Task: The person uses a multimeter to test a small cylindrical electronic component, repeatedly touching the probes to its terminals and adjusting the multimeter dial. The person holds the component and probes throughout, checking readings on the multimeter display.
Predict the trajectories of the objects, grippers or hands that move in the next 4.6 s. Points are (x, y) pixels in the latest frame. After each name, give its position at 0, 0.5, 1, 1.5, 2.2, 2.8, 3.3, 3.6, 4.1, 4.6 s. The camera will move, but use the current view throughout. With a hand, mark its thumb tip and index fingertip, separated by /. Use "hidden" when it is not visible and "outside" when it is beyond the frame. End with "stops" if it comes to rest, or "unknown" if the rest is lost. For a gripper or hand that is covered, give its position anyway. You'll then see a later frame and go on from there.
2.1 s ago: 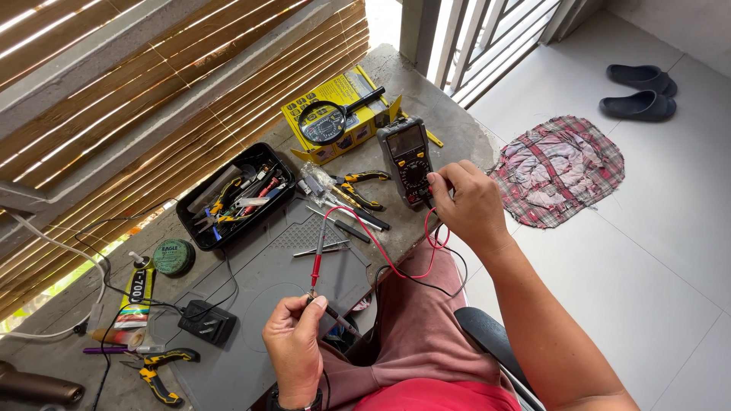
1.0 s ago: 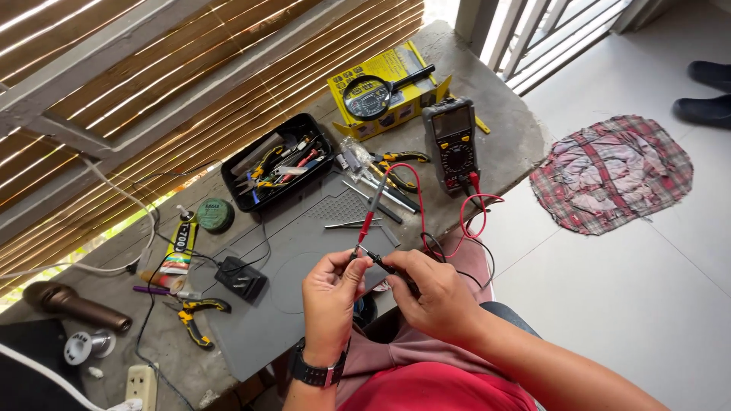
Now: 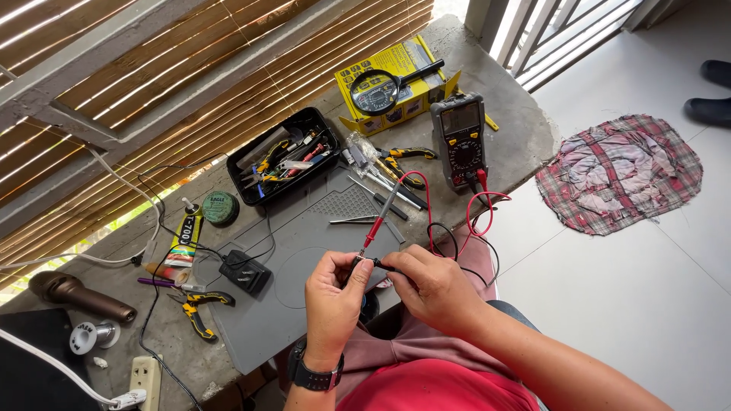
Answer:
red multimeter probe: (375, 227) (372, 229) (370, 232) (379, 250) (385, 262) (390, 260) (395, 253) (386, 261) (384, 272) (378, 235)
black multimeter probe: (386, 266) (382, 272) (382, 279) (386, 296) (382, 305) (385, 304) (378, 306) (381, 308) (388, 308) (380, 289)
barrel plug on black cable: (356, 261) (352, 266) (352, 266) (360, 272) (366, 280) (367, 279) (357, 278) (363, 279) (371, 282) (355, 263)
left hand: (368, 264)/(361, 261) (367, 266)/(358, 262) (359, 264)/(358, 268) (369, 275)/(368, 278) (375, 285)/(372, 286) (377, 283)/(374, 284) (366, 283)/(362, 284) (373, 287)/(367, 287) (381, 287)/(376, 291) (363, 267)/(358, 270)
right hand: (393, 273)/(385, 262) (387, 280)/(379, 270) (378, 287)/(371, 271) (387, 243)/(378, 244) (391, 257)/(386, 259) (396, 255)/(390, 257) (401, 252)/(395, 249) (393, 257)/(386, 260) (391, 263)/(391, 269) (365, 300)/(373, 281)

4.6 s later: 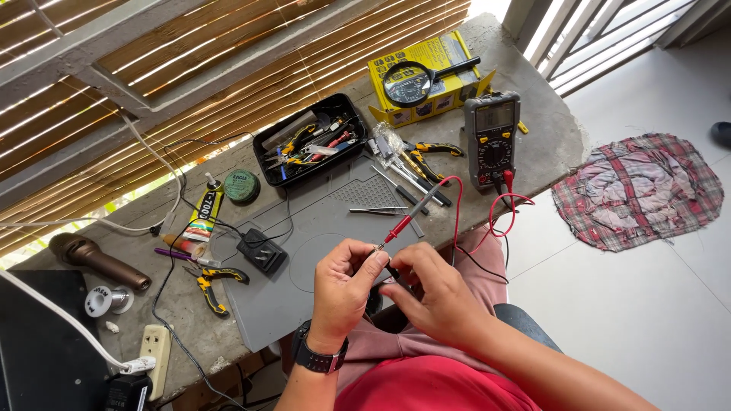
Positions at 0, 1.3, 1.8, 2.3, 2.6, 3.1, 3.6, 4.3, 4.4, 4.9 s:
red multimeter probe: (401, 225) (400, 220) (389, 218) (392, 220) (392, 221) (403, 217) (407, 212) stops
black multimeter probe: (400, 279) (403, 262) (399, 272) (398, 271) (400, 271) (408, 261) (407, 248) stops
barrel plug on black cable: (376, 251) (378, 246) (371, 244) (373, 246) (374, 245) (383, 243) stops
left hand: (383, 255)/(379, 258) (387, 252)/(383, 250) (375, 248)/(374, 253) (377, 250)/(375, 254) (378, 249)/(377, 254) (390, 248)/(386, 247) (389, 249)/(395, 241) stops
right hand: (384, 287)/(394, 270) (400, 267)/(399, 260) (497, 144)/(505, 161) (494, 147)/(507, 170) (423, 243)/(424, 251) (406, 264)/(401, 254) (412, 254)/(407, 246) (415, 251)/(411, 246) stops

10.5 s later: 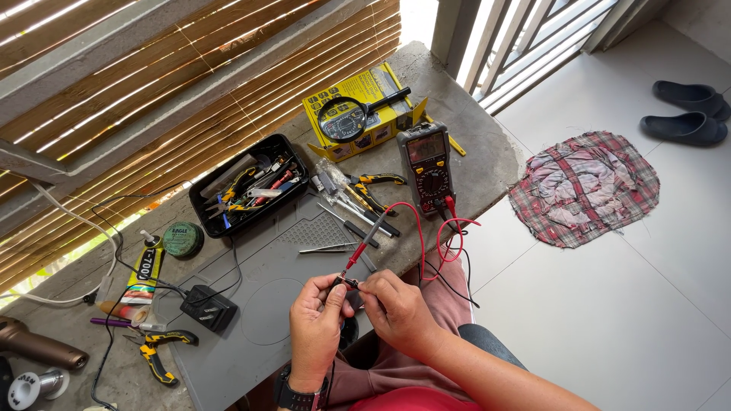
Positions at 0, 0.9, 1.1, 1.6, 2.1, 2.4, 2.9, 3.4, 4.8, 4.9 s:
red multimeter probe: (359, 251) (360, 251) (359, 252) (374, 246) (377, 268) (379, 281) (379, 274) (388, 253) (369, 292) (369, 292)
black multimeter probe: (356, 285) (358, 285) (357, 286) (352, 287) (348, 290) (329, 319) (331, 321) (340, 318) (401, 316) (402, 316)
barrel plug on black cable: (338, 281) (339, 281) (338, 281) (340, 289) (270, 331) (282, 337) (290, 339) (292, 335) (358, 300) (359, 301)
left hand: (342, 287)/(345, 281) (343, 287)/(346, 282) (343, 288)/(345, 282) (345, 292)/(350, 284) (267, 336)/(280, 334) (277, 334)/(289, 339) (286, 338)/(294, 346) (290, 336)/(303, 340) (355, 299)/(357, 314) (356, 300)/(359, 313)
right hand: (365, 292)/(363, 287) (364, 292)/(364, 288) (363, 294)/(362, 287) (354, 291)/(343, 279) (353, 301)/(341, 284) (340, 322)/(325, 308) (345, 322)/(329, 312) (353, 282)/(337, 273) (373, 298)/(364, 293) (374, 298)/(365, 294)

